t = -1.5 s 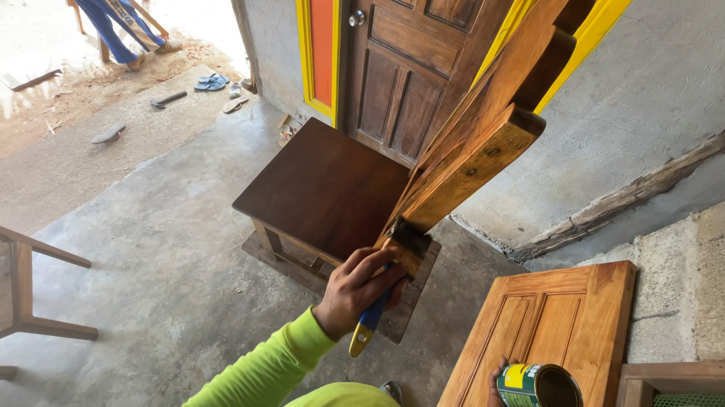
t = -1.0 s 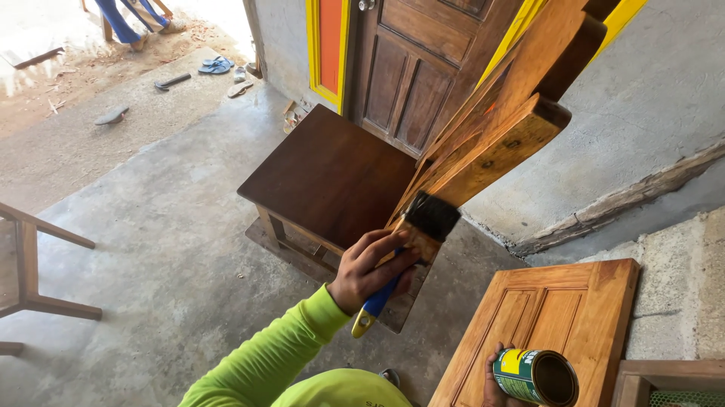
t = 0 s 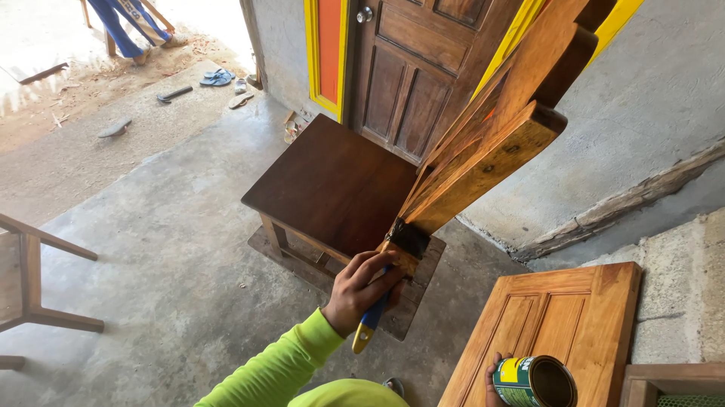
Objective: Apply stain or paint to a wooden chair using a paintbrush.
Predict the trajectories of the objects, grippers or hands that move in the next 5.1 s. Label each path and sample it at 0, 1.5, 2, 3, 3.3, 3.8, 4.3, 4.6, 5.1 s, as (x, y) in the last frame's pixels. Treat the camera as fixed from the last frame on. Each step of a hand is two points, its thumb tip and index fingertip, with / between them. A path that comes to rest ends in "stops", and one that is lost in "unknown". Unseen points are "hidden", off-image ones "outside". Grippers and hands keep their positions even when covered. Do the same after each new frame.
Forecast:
paintbrush with blue and yellow handle: (391, 277) (373, 280) (367, 282) (361, 298) (365, 283) (352, 301) (363, 297) (364, 298) (324, 291)
green and yellow stain can: (535, 382) (524, 383) (526, 378) (520, 378) stops
left hand: (400, 284)/(404, 270) (380, 292)/(389, 275) (373, 292)/(381, 280) (363, 308)/(372, 297) (372, 292)/(379, 278) (356, 311)/(365, 296) (367, 309)/(374, 298) (369, 307)/(376, 294) (322, 287)/(325, 287)
right hand: (530, 368)/(518, 355) (539, 376)/(515, 357) (543, 379)/(520, 353) (536, 380)/(510, 353) (536, 379)/(513, 352) (534, 379)/(512, 354) (535, 381)/(511, 353) (535, 378)/(511, 351) (538, 370)/(508, 347)

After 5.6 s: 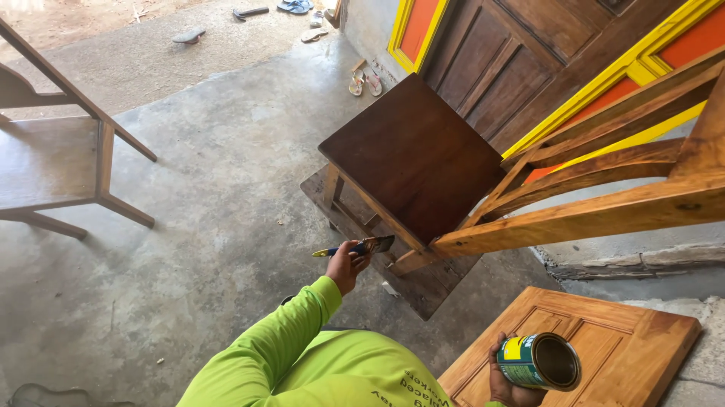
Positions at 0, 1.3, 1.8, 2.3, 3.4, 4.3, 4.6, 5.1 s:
paintbrush with blue and yellow handle: (358, 248) (346, 243) (374, 241) (369, 234) (423, 236) (365, 214) (390, 233) (377, 195)
green and yellow stain can: (538, 362) (484, 335) (499, 316) (484, 324) (460, 339) (482, 311) (471, 316) (472, 333)
left hand: (354, 240)/(360, 246) (354, 242)/(355, 246) (368, 255)/(381, 247) (359, 238)/(363, 234) (422, 248)/(411, 253) (369, 223)/(364, 233) (393, 238)/(390, 247) (376, 204)/(372, 214)
right hand: (557, 363)/(529, 335) (496, 342)/(483, 313) (513, 324)/(496, 298) (497, 331)/(486, 304) (473, 346)/(469, 319) (495, 320)/(483, 294) (484, 319)/(473, 294) (485, 334)/(475, 309)

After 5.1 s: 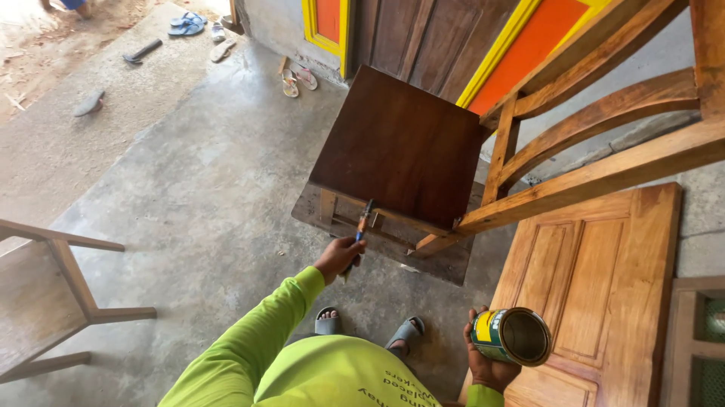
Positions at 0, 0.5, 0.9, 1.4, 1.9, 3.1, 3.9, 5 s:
paintbrush with blue and yellow handle: (360, 232) (319, 224) (328, 225) (340, 238) (348, 230) (327, 222) (371, 236) (347, 227)
left hand: (363, 241)/(363, 252) (323, 228)/(330, 238) (335, 230)/(340, 238) (343, 248)/(348, 254) (354, 238)/(358, 244) (331, 228)/(338, 234) (372, 246)/(376, 254) (351, 236)/(356, 245)

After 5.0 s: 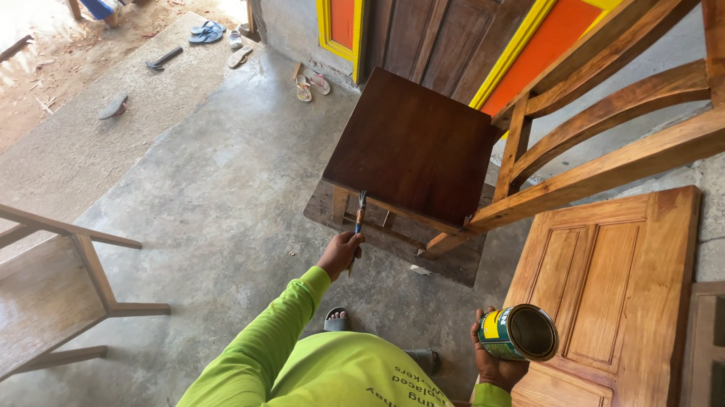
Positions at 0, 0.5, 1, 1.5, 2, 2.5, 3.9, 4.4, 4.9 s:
paintbrush with blue and yellow handle: (358, 225) (406, 247) (375, 236) (366, 230) (397, 245) (381, 233) (425, 248) (431, 250) (403, 238)
left hand: (362, 234)/(367, 243) (403, 255)/(402, 265) (377, 246)/(378, 256) (369, 241)/(370, 250) (396, 257)/(389, 260) (383, 245)/(374, 242) (427, 262)/(419, 262) (430, 263)/(424, 264) (406, 252)/(400, 260)

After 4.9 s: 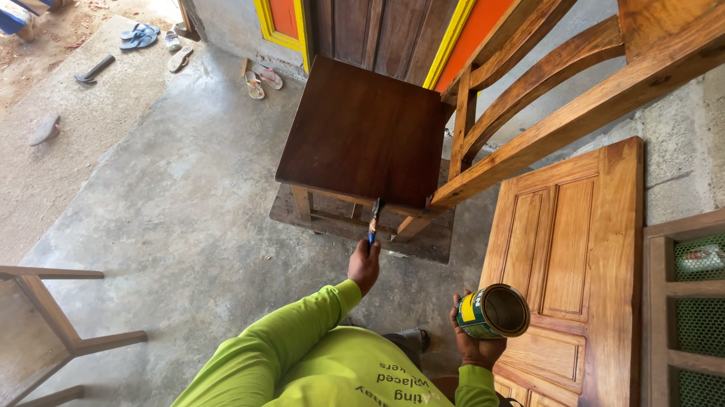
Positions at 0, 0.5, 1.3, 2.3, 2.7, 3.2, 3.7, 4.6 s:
paintbrush with blue and yellow handle: (373, 230) (393, 234) (406, 235) (404, 233) (406, 236) (372, 225) (396, 229) (330, 218)
left hand: (377, 243)/(373, 251) (395, 246)/(388, 247) (405, 247)/(398, 248) (404, 246)/(396, 246) (407, 246)/(399, 246) (378, 236)/(371, 239) (399, 262)/(393, 254) (341, 228)/(335, 233)

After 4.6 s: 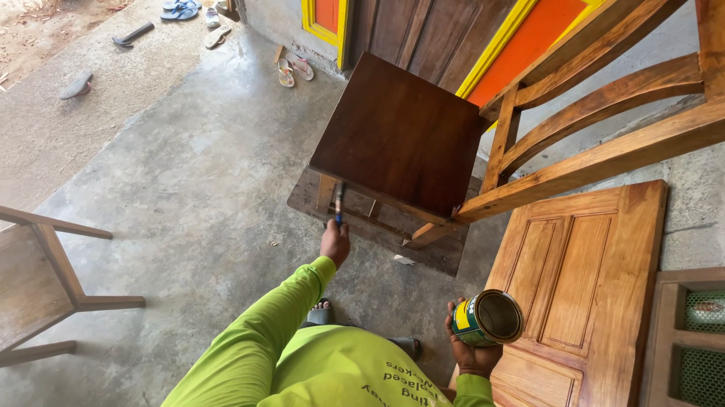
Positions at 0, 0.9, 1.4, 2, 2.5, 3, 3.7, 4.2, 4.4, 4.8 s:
paintbrush with blue and yellow handle: (339, 211) (363, 221) (317, 207) (350, 214) (327, 201) (348, 213) (338, 209) (360, 216) (352, 215) (392, 232)
left hand: (348, 222)/(342, 227) (364, 234)/(355, 237) (323, 218)/(319, 223) (357, 228)/(351, 230) (339, 212)/(333, 215) (354, 227)/(348, 230) (347, 223)/(342, 226) (366, 231)/(360, 232) (366, 231)/(360, 233) (390, 247)/(384, 248)
right hand: (501, 318)/(477, 298) (498, 317)/(475, 297) (494, 317)/(469, 298) stops

